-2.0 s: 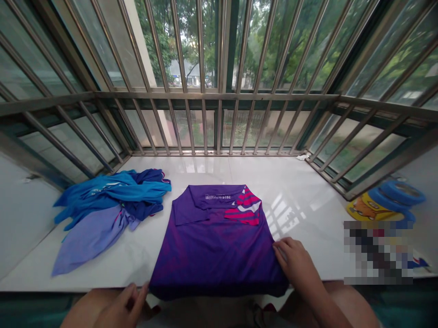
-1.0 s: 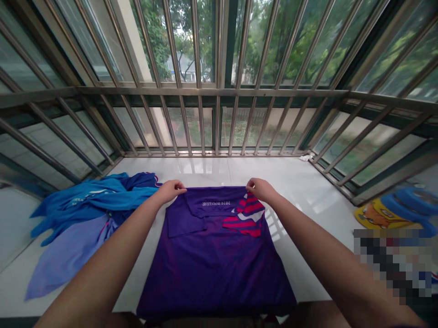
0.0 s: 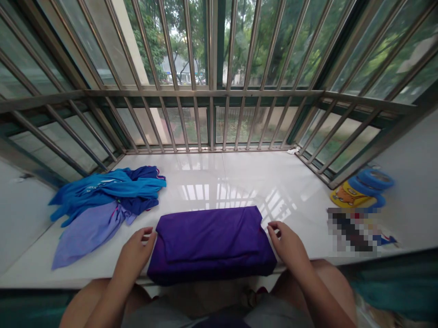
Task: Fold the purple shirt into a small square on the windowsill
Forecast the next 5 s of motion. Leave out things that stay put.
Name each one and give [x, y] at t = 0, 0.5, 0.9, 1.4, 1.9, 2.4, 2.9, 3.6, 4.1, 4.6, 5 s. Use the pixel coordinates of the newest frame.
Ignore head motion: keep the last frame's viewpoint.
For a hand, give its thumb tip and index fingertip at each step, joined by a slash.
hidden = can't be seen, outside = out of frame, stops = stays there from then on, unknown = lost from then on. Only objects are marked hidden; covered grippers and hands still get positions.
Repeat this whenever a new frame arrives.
purple shirt: [211, 243] [211, 244] [210, 245] [211, 240] [211, 240] [215, 211] [215, 230] [215, 198] [215, 229] [214, 230] [215, 247]
left hand: [156, 232]/[155, 231] [168, 217]/[163, 223] [163, 220]/[159, 221] [168, 209]/[165, 213] [174, 212]/[173, 210] [173, 194]/[173, 196] [168, 239]/[171, 238] [168, 212]/[170, 211] [175, 233]/[178, 222] [160, 258]/[167, 258] [150, 288]/[157, 277]
right hand: [269, 226]/[267, 226] [255, 211]/[257, 215] [258, 211]/[261, 215] [255, 201]/[252, 203] [249, 206]/[246, 204] [258, 188]/[255, 187] [272, 235]/[261, 231] [265, 202]/[260, 200] [262, 227]/[254, 223] [274, 239]/[265, 236] [294, 268]/[282, 262]

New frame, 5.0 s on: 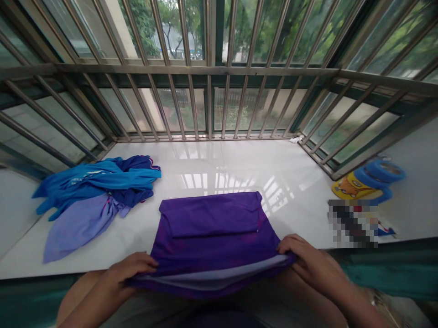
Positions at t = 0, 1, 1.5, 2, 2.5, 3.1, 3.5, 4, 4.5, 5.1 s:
purple shirt: [212, 241] [211, 219] [212, 218] [212, 216] [213, 217] [223, 208] [230, 221] [216, 224] [210, 225] [211, 225]
left hand: [145, 282]/[153, 271] [166, 205]/[163, 212] [164, 204]/[160, 204] [170, 200]/[166, 203] [175, 205]/[168, 204] [171, 226]/[179, 224] [181, 249]/[186, 243] [170, 215]/[183, 214] [189, 212]/[183, 207] [191, 227]/[193, 219]
right hand: [293, 262]/[281, 255] [262, 198]/[264, 195] [260, 195]/[258, 190] [253, 191]/[254, 194] [250, 194]/[256, 196] [280, 207]/[273, 204] unknown

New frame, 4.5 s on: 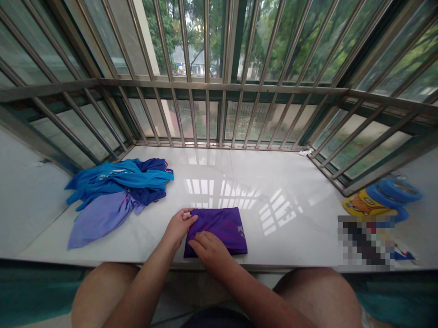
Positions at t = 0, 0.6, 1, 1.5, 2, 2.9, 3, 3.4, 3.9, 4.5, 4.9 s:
purple shirt: [218, 230] [219, 229] [260, 204] [301, 195] stops
left hand: [199, 215]/[193, 210] [199, 229]/[202, 222] [192, 235]/[194, 226] [190, 232]/[194, 225] stops
right hand: [192, 250]/[188, 245] [190, 265]/[184, 257] [243, 218]/[235, 216] [273, 214]/[267, 208] [262, 228]/[259, 220] [263, 232]/[260, 223] stops

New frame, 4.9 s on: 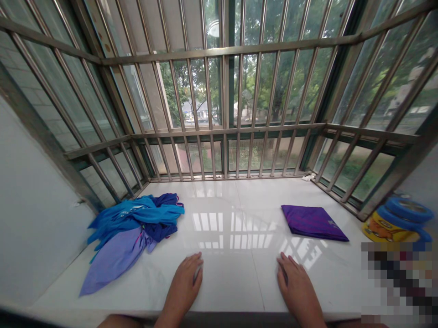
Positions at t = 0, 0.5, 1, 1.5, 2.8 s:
bright blue shirt: [136, 213] [136, 213] [136, 213] [136, 214] [260, 283]
left hand: [199, 270]/[204, 262] [200, 270]/[204, 262] [194, 260]/[198, 257] [166, 214]/[168, 214] [162, 233]/[160, 229]
right hand: [280, 270]/[276, 260] [280, 270]/[277, 260] [280, 270]/[276, 261] [280, 269]/[276, 262] [297, 254]/[284, 244]

